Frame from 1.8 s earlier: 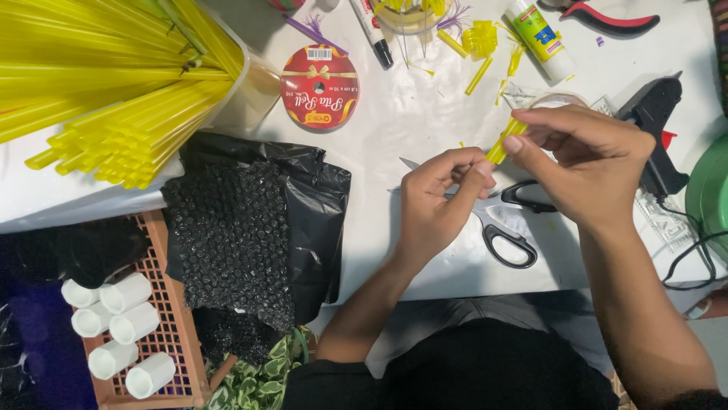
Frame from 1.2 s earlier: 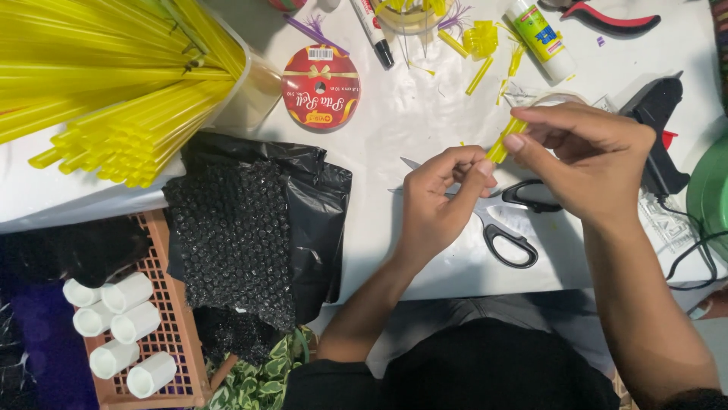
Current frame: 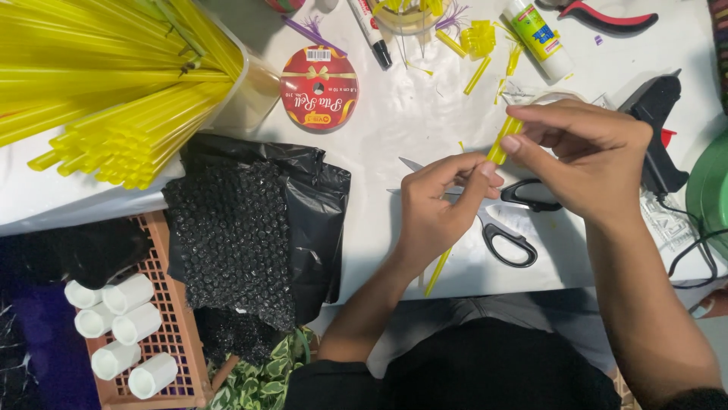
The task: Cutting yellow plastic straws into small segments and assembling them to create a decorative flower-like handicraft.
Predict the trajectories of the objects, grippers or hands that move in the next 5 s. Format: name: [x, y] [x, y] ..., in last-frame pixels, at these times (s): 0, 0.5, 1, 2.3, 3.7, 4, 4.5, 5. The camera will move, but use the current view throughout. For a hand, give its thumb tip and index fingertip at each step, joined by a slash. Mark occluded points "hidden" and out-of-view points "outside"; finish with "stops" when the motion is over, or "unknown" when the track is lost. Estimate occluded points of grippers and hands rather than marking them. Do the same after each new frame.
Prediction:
long yellow straw: [468, 205] [467, 205] [470, 203] [458, 208] [441, 200] [442, 201] [438, 202] [443, 215]
black-handled scissors: [483, 206] [483, 206] [483, 206] [483, 206] [483, 206] [508, 230] [556, 263] [543, 259]
short yellow straw segment: [508, 141] [508, 140] [510, 141] [522, 114] [483, 87] stops
left hand: [488, 168]/[496, 167] [489, 169]/[496, 167] [491, 170]/[496, 172] [477, 164]/[485, 165] [481, 181]/[484, 182] [479, 184]/[480, 188] [475, 181]/[476, 189] [482, 192]/[487, 200]
right hand: [504, 136]/[515, 111] [503, 139]/[516, 106] [504, 137]/[516, 112] [512, 118]/[526, 87] [504, 242]/[521, 194] [526, 269]/[548, 229] [558, 303]/[570, 290] [541, 295]/[547, 287]

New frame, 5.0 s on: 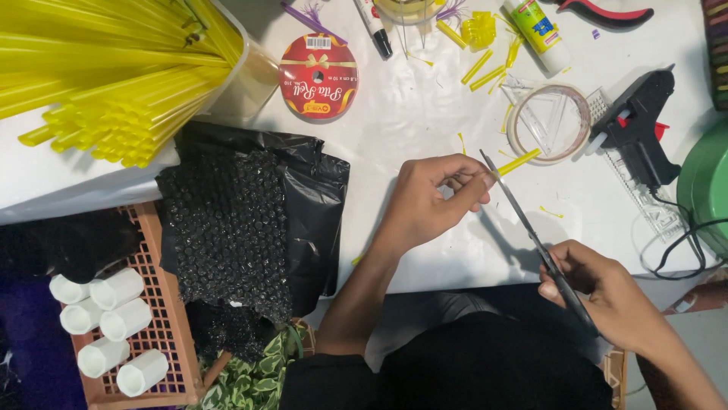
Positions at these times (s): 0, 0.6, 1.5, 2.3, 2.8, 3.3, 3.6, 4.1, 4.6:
long yellow straw: [446, 205] [433, 206] [394, 212] [388, 217] [399, 183] [401, 181] [400, 217] [403, 31] [305, 21]
black-handled scissors: [543, 251] [531, 244] [503, 238] [517, 227] [491, 207] [480, 185] stops
left hand: [485, 182]/[490, 190] [478, 177]/[478, 185] [447, 170]/[453, 182] [454, 167]/[457, 173] [438, 137]/[439, 139] [443, 138]/[445, 134] [484, 194]/[475, 180] [485, 159]/[445, 132] [443, 120]/[437, 115]
right hand: [539, 287]/[545, 279] [531, 275]/[545, 276] [505, 260]/[532, 278] [513, 265]/[542, 257] [509, 245]/[533, 215] [492, 219]/[516, 178] [486, 183]/[477, 163] [513, 54]/[513, 50] [406, 49]/[388, 35]

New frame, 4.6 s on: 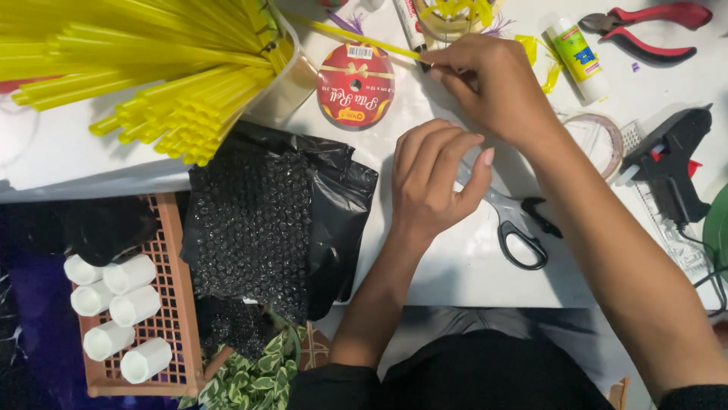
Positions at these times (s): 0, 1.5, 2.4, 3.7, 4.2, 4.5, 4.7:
short yellow straw segment: [511, 91] [511, 91] [511, 91] [495, 93] [527, 168] [545, 179] [547, 174]
purple straw: [349, 27] [396, 1] [501, 164] [451, 126] [509, 181] [523, 196] [526, 197]
left hand: [483, 145]/[477, 139] [428, 136]/[429, 128] [505, 168]/[504, 151] [451, 139]/[452, 132] [513, 177]/[511, 165] [528, 196]/[523, 180] [533, 199]/[527, 182]
right hand: [445, 69]/[429, 55] [447, 27]/[431, 26] [496, 193]/[497, 181] [513, 93]/[501, 85] [524, 180]/[540, 141] [541, 190]/[558, 160] [537, 190]/[552, 158]

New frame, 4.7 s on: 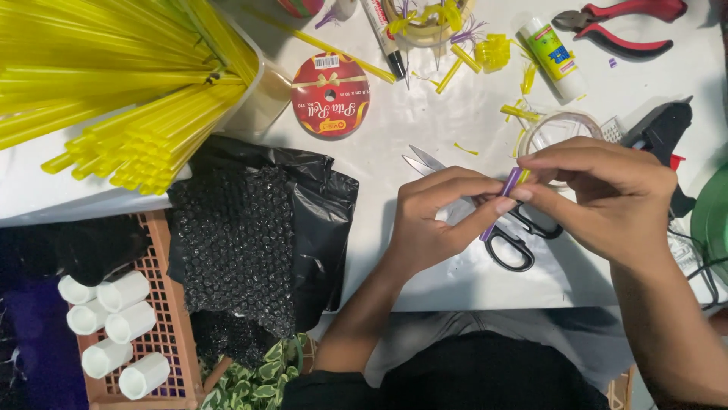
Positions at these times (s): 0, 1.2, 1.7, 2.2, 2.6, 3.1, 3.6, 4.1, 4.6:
short yellow straw segment: [522, 178] [524, 170] [522, 168] [523, 169] [524, 167] [521, 163] [519, 164] [543, 119] [512, 108]
purple straw: [500, 203] [508, 181] [507, 179] [506, 179] [506, 176] [502, 170] [500, 170] [483, 156] [451, 140]
left hand: [509, 204]/[502, 187] [504, 194]/[503, 184] [501, 192]/[502, 196] [501, 192]/[503, 193] [499, 190]/[500, 192] [492, 183]/[493, 184] [490, 182]/[491, 187] [472, 176]/[472, 181] [444, 160]/[446, 166]
right hand: [515, 194]/[527, 162] [518, 153]/[535, 143] [516, 160]/[531, 140] [515, 162]/[530, 142] [517, 157]/[533, 142] [514, 150]/[529, 138] [513, 152]/[527, 141] [545, 98]/[555, 86] [484, 80]/[472, 78]

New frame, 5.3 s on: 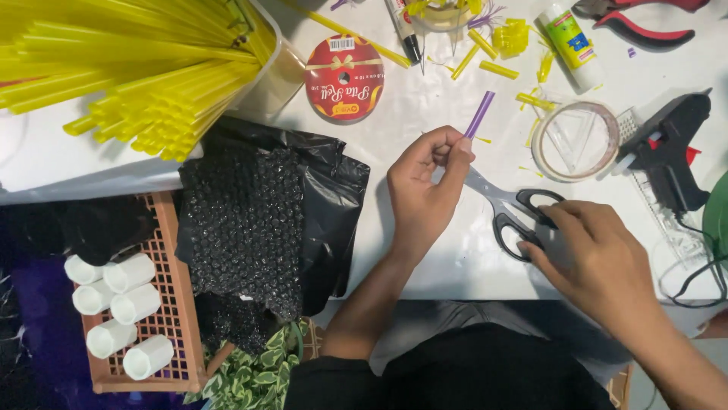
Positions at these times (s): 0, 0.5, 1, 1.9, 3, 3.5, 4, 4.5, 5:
black-handled scissors: [498, 198] [536, 225] [557, 263] [533, 248] [506, 241] [496, 224] [489, 214] stops
purple straw: [473, 128] [492, 142] [505, 171] [516, 195] hidden [433, 112] [482, 141] [447, 149] [390, 28]
left hand: [464, 145]/[465, 149] [481, 157]/[481, 162] [495, 173]/[494, 182] [507, 198]/[505, 204] [484, 184]/[483, 192] [433, 122]/[428, 114] [475, 145]/[469, 125] [475, 144]/[450, 110] [442, 124]/[400, 101]
right hand: [528, 243]/[545, 206] [554, 272]/[562, 245] [568, 320]/[569, 320] [536, 297]/[540, 309] [506, 276]/[518, 311] [521, 263]/[549, 229] [509, 191]/[514, 160] [478, 148]/[472, 143] [411, 41]/[406, 45]

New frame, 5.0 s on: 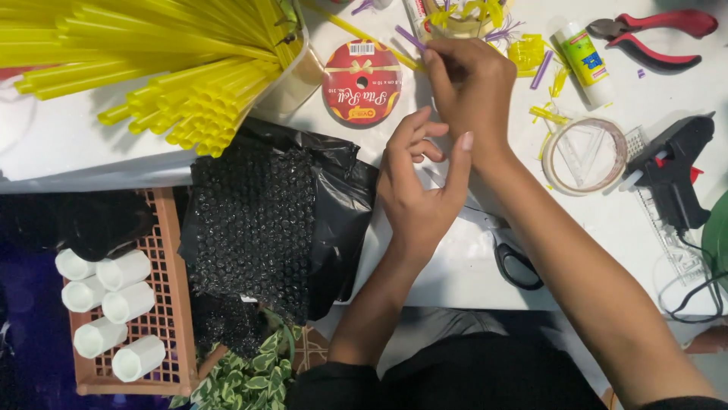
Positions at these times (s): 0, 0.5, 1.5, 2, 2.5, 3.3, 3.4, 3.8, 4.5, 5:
short yellow straw segment: [516, 77] [513, 74] [484, 142] [486, 141] [504, 136] [523, 147] [527, 150] [533, 163] [531, 177] [531, 188]
short yellow straw segment: [482, 75] [482, 75] [480, 136] [476, 139] [480, 126] [513, 145] [516, 148] [524, 163] [524, 173] [524, 186]
left hand: [464, 137]/[424, 112] [449, 138]/[427, 114] [466, 158]/[467, 130] [461, 145]/[466, 129] [472, 136]/[471, 117] [505, 160]/[505, 142] [508, 164]/[506, 148] [519, 177]/[519, 163] [527, 179]/[525, 166] [526, 188]/[528, 184]
right hand: [432, 53]/[426, 56] [529, 59]/[521, 46] [498, 140]/[493, 120] [500, 138]/[499, 127] [500, 143]/[500, 131] [513, 156]/[527, 140] [512, 160]/[528, 139] [517, 181]/[526, 154] [493, 204]/[521, 149] [504, 203]/[517, 163]

